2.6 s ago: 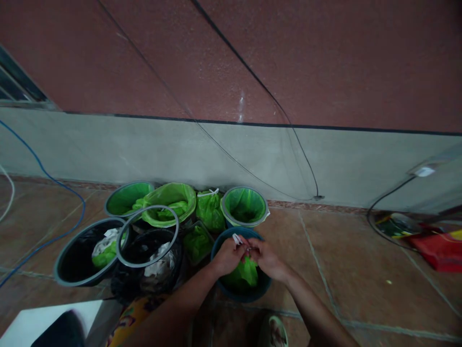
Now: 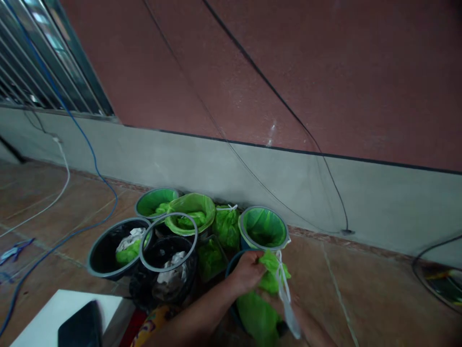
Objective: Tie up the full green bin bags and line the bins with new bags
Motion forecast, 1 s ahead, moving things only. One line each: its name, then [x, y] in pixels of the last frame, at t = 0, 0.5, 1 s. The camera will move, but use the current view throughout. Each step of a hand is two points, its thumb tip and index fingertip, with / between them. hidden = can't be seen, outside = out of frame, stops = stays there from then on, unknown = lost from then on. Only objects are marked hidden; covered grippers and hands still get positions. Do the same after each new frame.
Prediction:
full green bin bag with white drawstring: [262, 299] [229, 203] [224, 210]
left hand: [273, 264]/[274, 271] [227, 210]/[227, 199] [224, 233]/[226, 226]

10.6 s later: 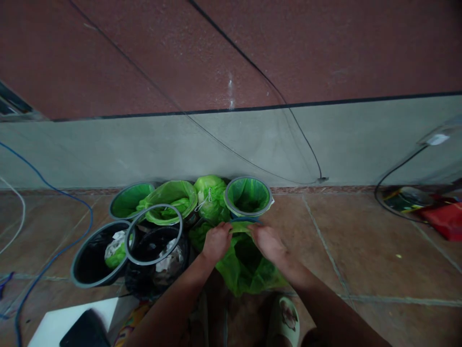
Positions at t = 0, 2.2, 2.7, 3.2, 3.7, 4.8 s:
left hand: [229, 232]/[231, 232] [220, 231]/[223, 230] [221, 232]/[224, 231] [225, 226]/[223, 229] [222, 225]/[222, 227] [219, 230]/[219, 223]
right hand: [256, 230]/[252, 234] [260, 233]/[256, 223] [257, 221]/[256, 227] unknown

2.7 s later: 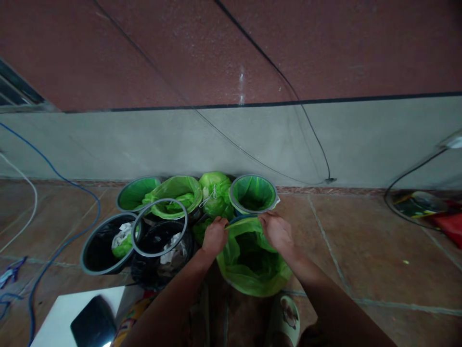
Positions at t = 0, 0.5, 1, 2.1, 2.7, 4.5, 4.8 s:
empty green bin liner: [253, 258] [251, 256] [247, 253] stops
left hand: [226, 229]/[228, 228] [229, 223]/[228, 226] [226, 221]/[226, 224] [223, 227]/[223, 219] [232, 215]/[234, 216] [216, 254]/[214, 254] [222, 263]/[219, 262]

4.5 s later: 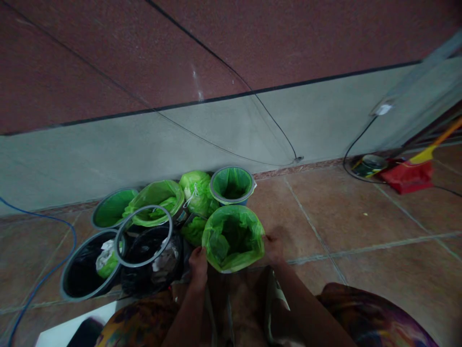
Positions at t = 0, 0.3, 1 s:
left hand: [205, 247]/[204, 248] [212, 254]/[209, 254] [227, 269]/[223, 267]

